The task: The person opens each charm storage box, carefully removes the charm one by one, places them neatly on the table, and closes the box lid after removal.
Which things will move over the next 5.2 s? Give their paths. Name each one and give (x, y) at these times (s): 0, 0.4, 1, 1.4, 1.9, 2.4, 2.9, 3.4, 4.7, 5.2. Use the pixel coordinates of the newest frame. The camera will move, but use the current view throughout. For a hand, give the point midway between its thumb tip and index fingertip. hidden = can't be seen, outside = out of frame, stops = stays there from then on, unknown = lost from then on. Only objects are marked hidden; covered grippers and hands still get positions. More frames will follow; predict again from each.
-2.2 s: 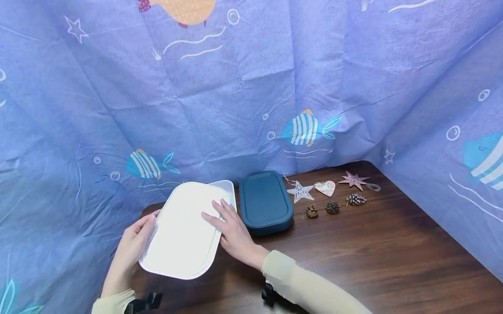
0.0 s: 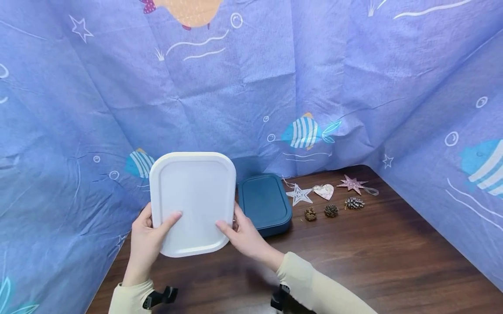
white box lid: (193, 203) (193, 193) (200, 191) (204, 201) (206, 209) (207, 211) (210, 210) (211, 210) (203, 215) (203, 214)
white storage box: (218, 201) (218, 201) (218, 201) (218, 201) (218, 201) (218, 201) (218, 201) (206, 208) (196, 212) (195, 211)
left hand: (173, 208) (164, 189) (173, 182) (177, 195) (180, 204) (182, 207) (187, 208) (189, 206) (181, 210) (181, 210)
right hand: (218, 211) (226, 193) (225, 184) (226, 193) (227, 200) (228, 201) (230, 201) (230, 202) (223, 208) (223, 207)

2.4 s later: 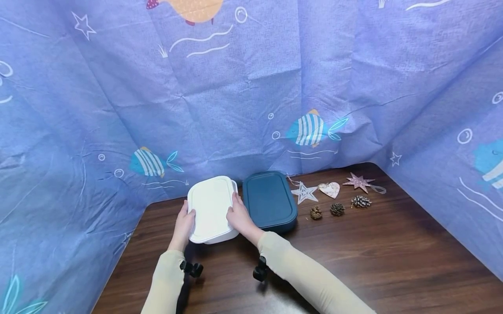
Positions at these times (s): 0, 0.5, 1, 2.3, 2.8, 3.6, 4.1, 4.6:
white storage box: (216, 217) (216, 217) (216, 216) (208, 221) stops
right hand: (232, 200) (235, 199) (235, 201) (228, 206) (227, 205) (221, 208) stops

